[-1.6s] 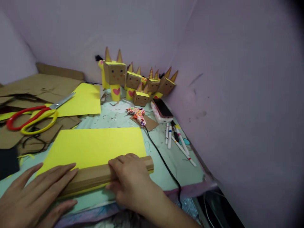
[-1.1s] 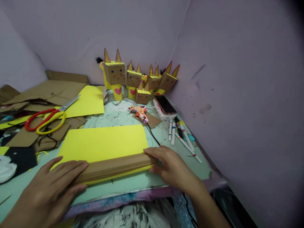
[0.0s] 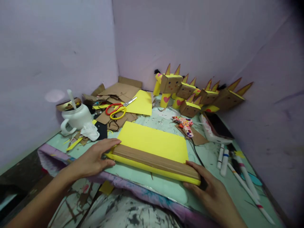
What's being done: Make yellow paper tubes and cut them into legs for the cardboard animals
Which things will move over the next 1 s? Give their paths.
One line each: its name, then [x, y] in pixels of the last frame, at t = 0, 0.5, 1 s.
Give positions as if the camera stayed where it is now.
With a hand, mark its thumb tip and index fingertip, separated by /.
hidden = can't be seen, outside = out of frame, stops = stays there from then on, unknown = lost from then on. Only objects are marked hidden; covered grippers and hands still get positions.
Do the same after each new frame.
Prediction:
left hand: [114, 158]/[120, 142] [116, 159]/[120, 147] [118, 152]/[122, 145]
right hand: [187, 181]/[186, 164] [190, 180]/[189, 164] [193, 171]/[188, 164]

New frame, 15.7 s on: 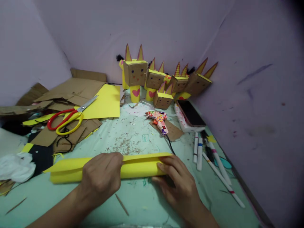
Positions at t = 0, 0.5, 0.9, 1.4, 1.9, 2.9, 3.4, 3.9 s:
yellow paper sheet: [122, 167] [122, 170] [122, 170] [123, 172] [112, 174] [118, 176] [119, 173] [121, 173]
left hand: [118, 162]/[125, 162] [119, 164]/[123, 167] [117, 167]/[125, 169] [110, 178]/[121, 178] [55, 174]/[63, 150] [74, 185]/[83, 167] [78, 167]/[84, 163] [77, 162]/[81, 161]
right hand: [160, 174]/[156, 169] [156, 171]/[170, 145] [155, 175]/[154, 151] [153, 172]/[148, 161] [153, 168]/[149, 157] [165, 175]/[157, 167] [160, 173]/[156, 165] [158, 177]/[159, 156]

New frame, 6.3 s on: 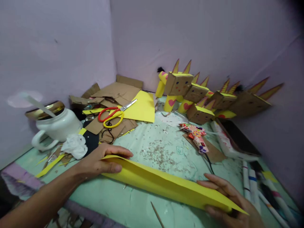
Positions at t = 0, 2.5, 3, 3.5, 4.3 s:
brown cardboard tube: hidden hidden hidden [158, 177] [152, 175]
yellow paper sheet: [161, 184] [160, 185] [158, 181] [157, 180] [157, 171]
left hand: [122, 168]/[131, 156] [113, 154]/[113, 155] [114, 155]/[112, 163] [115, 155]/[111, 164] [127, 147]/[129, 130]

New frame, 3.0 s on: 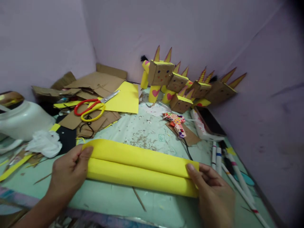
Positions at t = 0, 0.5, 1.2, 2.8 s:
brown cardboard tube: hidden [138, 165] [132, 164] hidden
yellow paper sheet: [139, 168] [137, 167] [137, 160] [150, 155]
left hand: [92, 149]/[91, 158] [92, 149]/[89, 158] [100, 139]/[102, 121] [151, 148]/[149, 147]
right hand: [188, 163]/[190, 164] [191, 159]/[193, 159] [176, 190]/[163, 176] [136, 197]/[146, 169]

